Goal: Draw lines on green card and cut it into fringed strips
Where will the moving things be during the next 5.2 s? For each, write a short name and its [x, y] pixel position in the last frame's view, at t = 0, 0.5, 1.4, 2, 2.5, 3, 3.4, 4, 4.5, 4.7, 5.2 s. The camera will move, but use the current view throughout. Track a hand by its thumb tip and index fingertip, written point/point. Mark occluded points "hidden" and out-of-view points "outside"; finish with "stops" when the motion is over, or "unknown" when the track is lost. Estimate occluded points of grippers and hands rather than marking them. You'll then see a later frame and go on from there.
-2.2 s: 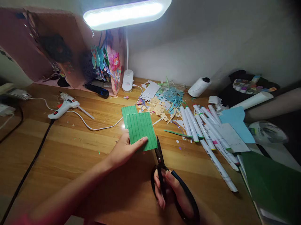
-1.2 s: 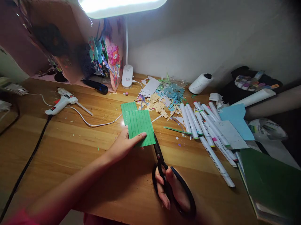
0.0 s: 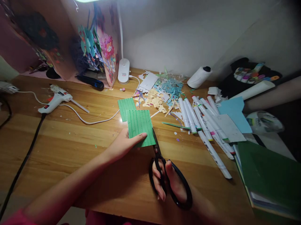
green lined card: [141, 128] [143, 131] [146, 136] [148, 141] [150, 144] [152, 147] [155, 149] [136, 127] stops
black scissors: [159, 159] [159, 157] [161, 156] [163, 157] [165, 158] [167, 159] [170, 156] [158, 161] stops
left hand: [149, 134]/[142, 140] [151, 136]/[148, 138] [154, 141]/[152, 138] [155, 145]/[153, 144] [158, 150]/[156, 151] [159, 154]/[157, 152] [162, 157]/[162, 158] [146, 133]/[145, 129] stops
right hand: [168, 161]/[156, 178] [171, 159]/[156, 176] [168, 158]/[154, 175] [168, 156]/[156, 173] [171, 157]/[157, 178] [172, 155]/[161, 189] [176, 151]/[163, 182] [171, 166]/[155, 182] [169, 167]/[152, 182] [169, 168]/[154, 183] [167, 169]/[157, 184]

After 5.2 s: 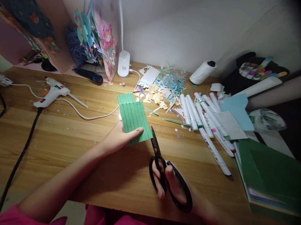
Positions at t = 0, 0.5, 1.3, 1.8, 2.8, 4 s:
green lined card: [135, 122] [136, 123] [155, 143] [156, 142] [158, 142] [145, 117]
black scissors: [159, 157] [159, 159] [182, 140] [182, 137] [182, 135] [160, 152]
left hand: [145, 128]/[144, 124] [146, 127]/[144, 123] [159, 161]/[160, 161] [156, 142]/[158, 155] [155, 140]/[148, 149] [147, 127]/[144, 129]
right hand: [168, 166]/[157, 180] [166, 165]/[164, 190] [164, 144]/[167, 151] [167, 140]/[168, 147] [167, 138]/[169, 146] [173, 159]/[154, 171]

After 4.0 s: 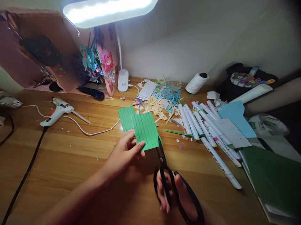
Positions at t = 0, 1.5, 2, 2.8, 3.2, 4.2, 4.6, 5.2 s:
green lined card: [146, 131] [146, 134] [144, 140] [148, 146] [150, 150] [154, 154] [155, 157] [152, 151]
black scissors: [164, 167] [165, 168] [162, 171] [163, 170] [166, 170] [169, 171] [171, 171] [169, 167]
left hand: [148, 142]/[146, 143] [149, 143]/[148, 143] [148, 143]/[144, 152] [153, 147]/[146, 158] [155, 151]/[148, 162] [159, 157]/[154, 168] [160, 160]/[154, 171] [157, 152]/[152, 162]
right hand: [177, 174]/[159, 189] [171, 174]/[163, 190] [174, 182]/[161, 195] [172, 179]/[158, 195] [173, 177]/[157, 192] [175, 175]/[161, 203] [177, 173]/[162, 205] [181, 176]/[156, 193]

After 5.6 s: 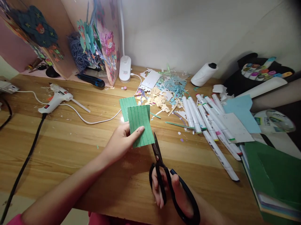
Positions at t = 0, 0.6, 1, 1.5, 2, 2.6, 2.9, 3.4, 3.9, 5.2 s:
green lined card: [141, 126] [140, 126] [140, 127] [140, 127] [141, 128] [143, 132] [145, 133] [147, 136] [150, 139] [154, 145]
black scissors: [159, 164] [158, 167] [159, 166] [159, 165] [160, 164] [160, 164] [160, 163] [162, 162] [163, 161] [167, 160]
left hand: [146, 128]/[143, 135] [146, 128]/[144, 133] [147, 129]/[145, 136] [147, 130]/[145, 138] [148, 130]/[145, 141] [151, 133]/[146, 143] [153, 135]/[148, 146] [154, 136]/[150, 147] [158, 140]/[152, 150] [162, 147]/[156, 157]
right hand: [177, 176]/[154, 187] [175, 180]/[156, 194] [177, 179]/[155, 191] [176, 179]/[156, 191] [176, 182]/[159, 192] [174, 179]/[159, 190] [175, 176]/[158, 187] [172, 171]/[159, 185] [176, 171]/[156, 181] [175, 164]/[159, 185]

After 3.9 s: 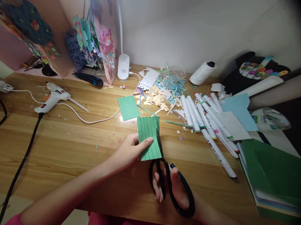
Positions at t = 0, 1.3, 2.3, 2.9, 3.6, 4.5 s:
green lined card: [149, 138] [153, 143] [155, 146] [157, 140] [143, 123] [144, 125]
black scissors: [162, 159] [166, 158] [167, 158] [170, 155] [158, 161] [159, 161]
left hand: [157, 138]/[151, 149] [161, 146]/[155, 155] [165, 148]/[160, 157] [161, 150]/[157, 161] [148, 132]/[139, 143] [150, 134]/[142, 144]
right hand: [175, 169]/[155, 180] [174, 162]/[159, 183] [172, 162]/[158, 186] [182, 163]/[152, 174] [175, 172]/[156, 185] [170, 171]/[158, 187]

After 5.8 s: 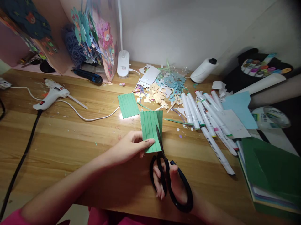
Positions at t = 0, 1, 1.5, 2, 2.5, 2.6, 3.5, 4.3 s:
green lined card: [151, 131] [156, 136] [159, 142] [160, 144] [161, 142] [162, 141] [146, 118] [146, 120]
black scissors: [162, 155] [167, 156] [169, 155] [171, 155] [172, 153] [172, 153] [158, 160] [158, 159]
left hand: [157, 142]/[149, 151] [160, 148]/[153, 158] [162, 153]/[162, 164] [164, 156]/[163, 166] [161, 150]/[160, 165] [160, 150]/[156, 165] [147, 130]/[139, 144] [149, 130]/[141, 146]
right hand: [174, 167]/[155, 177] [177, 162]/[157, 174] [178, 160]/[157, 177] [181, 160]/[150, 179] [185, 160]/[154, 178] [187, 162]/[155, 178] [179, 174]/[155, 184] [173, 171]/[157, 182]

